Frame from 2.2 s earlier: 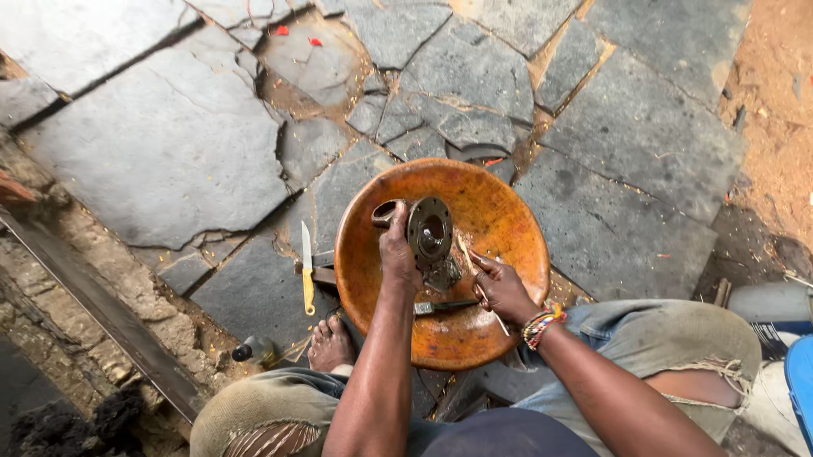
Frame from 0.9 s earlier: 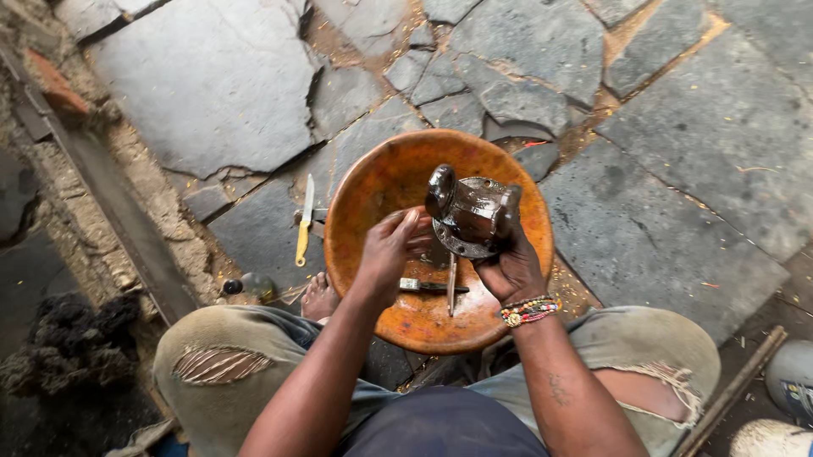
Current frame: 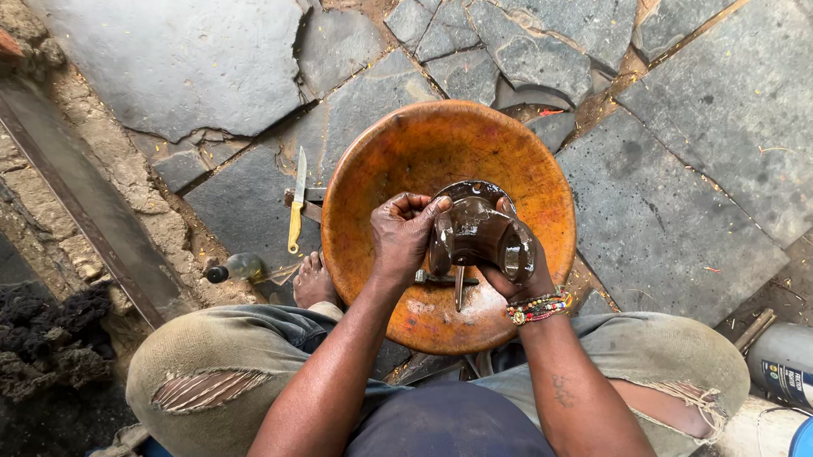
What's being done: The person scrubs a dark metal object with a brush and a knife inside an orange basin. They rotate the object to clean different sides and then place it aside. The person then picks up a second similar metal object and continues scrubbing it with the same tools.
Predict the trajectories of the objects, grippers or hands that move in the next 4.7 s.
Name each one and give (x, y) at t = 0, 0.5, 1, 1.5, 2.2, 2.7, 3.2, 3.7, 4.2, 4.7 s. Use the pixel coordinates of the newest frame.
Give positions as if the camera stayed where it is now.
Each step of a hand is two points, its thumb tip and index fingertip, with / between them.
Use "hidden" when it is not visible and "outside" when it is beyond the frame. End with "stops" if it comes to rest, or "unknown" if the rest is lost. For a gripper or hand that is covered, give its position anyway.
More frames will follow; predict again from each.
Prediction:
dark metal flange yoke: (476, 232) (465, 243) (472, 223) (493, 207) (483, 201) (467, 203) (465, 206) (465, 210) (466, 216) (471, 215)
left hand: (443, 200)/(438, 204) (448, 201)/(428, 217) (432, 194)/(434, 198) (448, 214)/(446, 208) (465, 234)/(443, 207) (454, 213)/(438, 192) (436, 200)/(432, 190) (428, 191)/(434, 195) (447, 210)/(434, 198) (443, 217)/(444, 204)
right hand: (505, 207)/(476, 207) (497, 212)/(470, 218) (500, 206)/(477, 201) (515, 201)/(493, 193) (512, 200)/(493, 192) (504, 200)/(490, 200) (492, 204)/(485, 200) (481, 207)/(483, 207) (481, 208)/(483, 215) (485, 206)/(488, 210)

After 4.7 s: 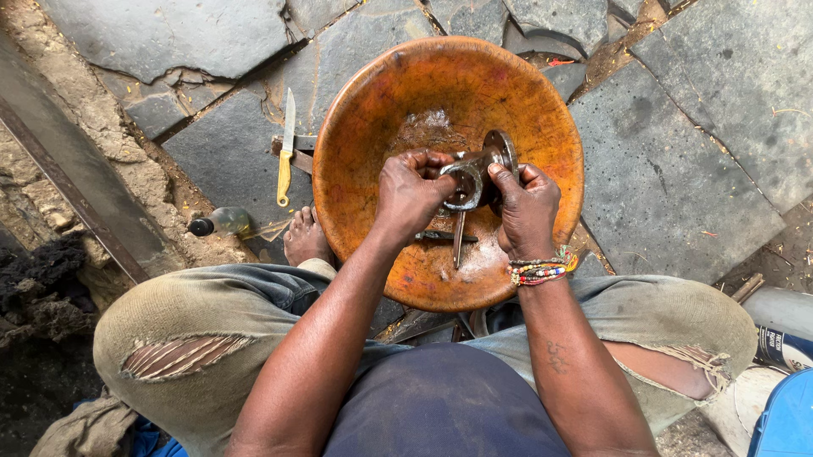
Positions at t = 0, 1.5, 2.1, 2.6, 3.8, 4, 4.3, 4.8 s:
dark metal flange yoke: (478, 179) (548, 147) (520, 155) (533, 167) (541, 144) (542, 141) (538, 144) (532, 149)
left hand: (448, 180)/(449, 166) (557, 248)/(567, 226) (559, 262)/(588, 228) (483, 130)/(490, 132) (493, 171)/(496, 129) (492, 157)/(499, 130) (476, 137)/(481, 131) (457, 112)/(468, 149)
right hand: (493, 169)/(497, 173) (628, 113)/(570, 105) (609, 118)/(526, 124) (598, 124)/(535, 129) (683, 106)/(562, 91) (683, 102)/(564, 91) (676, 111)/(564, 97) (662, 121)/(575, 102)

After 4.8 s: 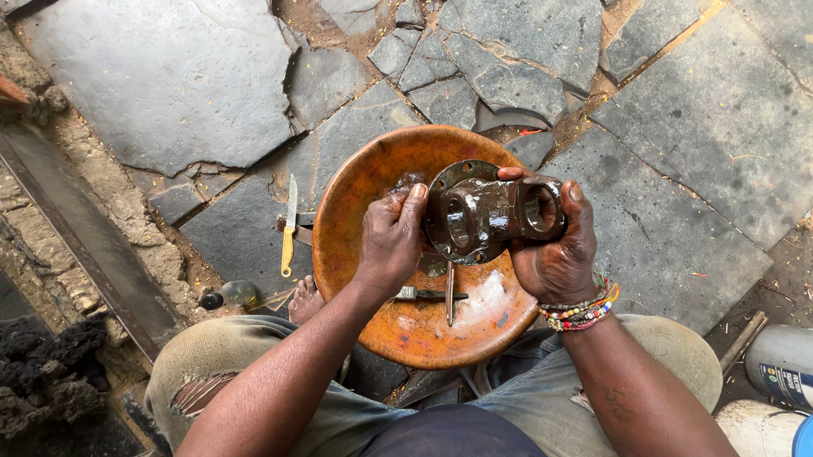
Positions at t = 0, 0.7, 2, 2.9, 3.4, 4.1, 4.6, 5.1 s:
dark metal flange yoke: (486, 212) (483, 218) hidden (437, 271) (430, 259) (429, 233) (447, 214) (450, 240)
left hand: (422, 187)/(437, 216) (430, 207)/(435, 210) (498, 213)/(491, 207) (414, 227)/(405, 236) (400, 218)/(406, 220) (417, 261)/(429, 257) (431, 274)/(415, 248) (408, 262)/(387, 221)
right hand: (579, 184)/(514, 173) (572, 192)/(504, 182) (619, 313)/(574, 280) (459, 235)/(461, 236) (463, 224)/(449, 216) (476, 226)/(460, 220) (495, 222)/(491, 193) (488, 244)/(501, 195)

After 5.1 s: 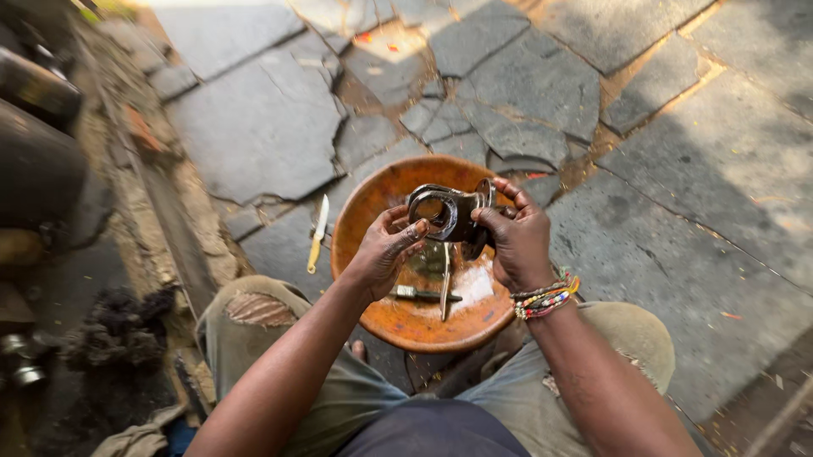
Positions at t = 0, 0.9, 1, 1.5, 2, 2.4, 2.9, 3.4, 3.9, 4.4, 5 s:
left hand: (419, 222)/(410, 207) (407, 211)/(413, 213) (404, 211)/(413, 213) (405, 212)/(418, 218) (407, 215)/(420, 221) (408, 217)/(419, 223) (409, 219)/(419, 224) (412, 218)/(417, 222) (423, 220)/(423, 215) (415, 209)/(418, 211) (417, 210)/(415, 213)
right hand: (479, 212)/(491, 181) (470, 205)/(482, 182) (468, 205)/(479, 182) (466, 207)/(476, 183) (465, 210)/(476, 186) (466, 212)/(477, 188) (466, 212)/(477, 190) (469, 215)/(479, 192) (480, 211)/(482, 191) (481, 199)/(477, 194) (470, 203)/(468, 197)

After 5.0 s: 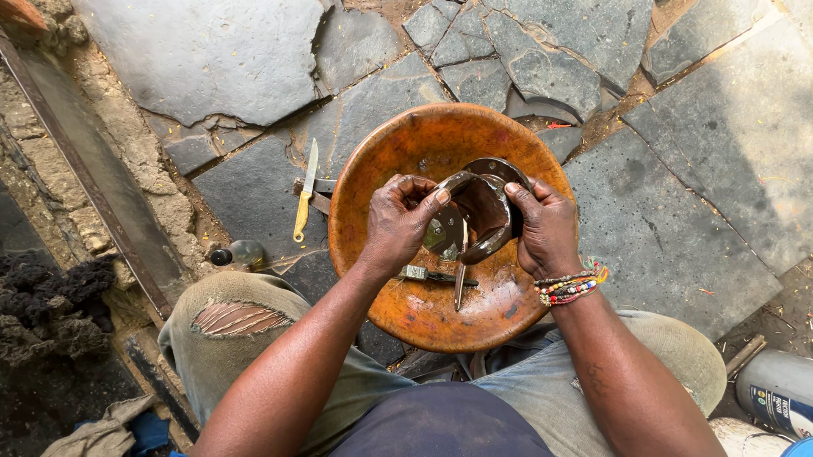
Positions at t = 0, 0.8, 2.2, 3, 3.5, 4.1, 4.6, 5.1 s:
dark metal flange yoke: (484, 208) (482, 212) (479, 213) (482, 220) (515, 204) (435, 199) (444, 205) (505, 224)
left hand: (448, 196)/(441, 196) (463, 207)/(440, 176) (479, 269)/(439, 168) (445, 201)/(452, 206) (476, 192)/(479, 196) (404, 191)/(407, 206) (408, 193)/(412, 202) (446, 193)/(457, 206)
right hand: (511, 187)/(507, 177) (516, 191)/(511, 184) (519, 185)/(513, 184) (507, 193)/(491, 190) (545, 194)/(523, 189) (492, 188)/(463, 190) (461, 252)/(470, 235) (526, 231)/(535, 225)

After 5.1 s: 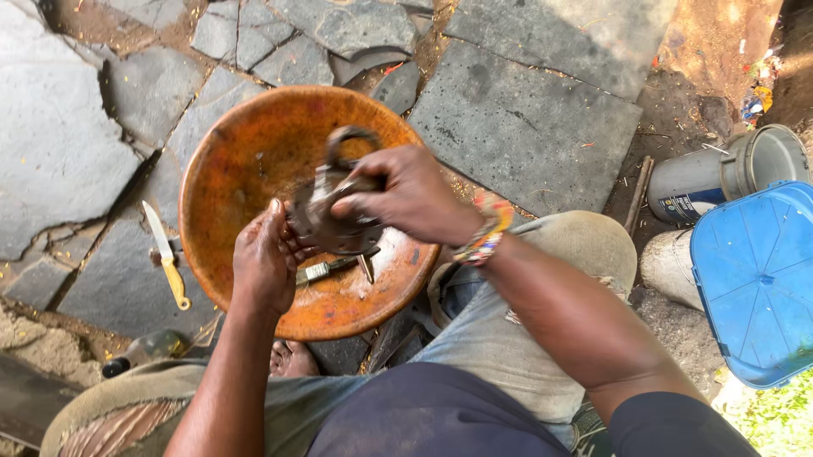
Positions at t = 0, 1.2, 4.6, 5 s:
dark metal flange yoke: (338, 203) (477, 116) (543, 128) (543, 128)
dull brown metal yoke: hidden hidden outside (241, 440)
left hand: (274, 203)/(297, 207) (276, 256)/(274, 245) outside outside/(135, 367)
right hand: (343, 207)/(352, 195) (462, 143)/(467, 142) (377, 251)/(362, 230) (288, 381)/(218, 275)

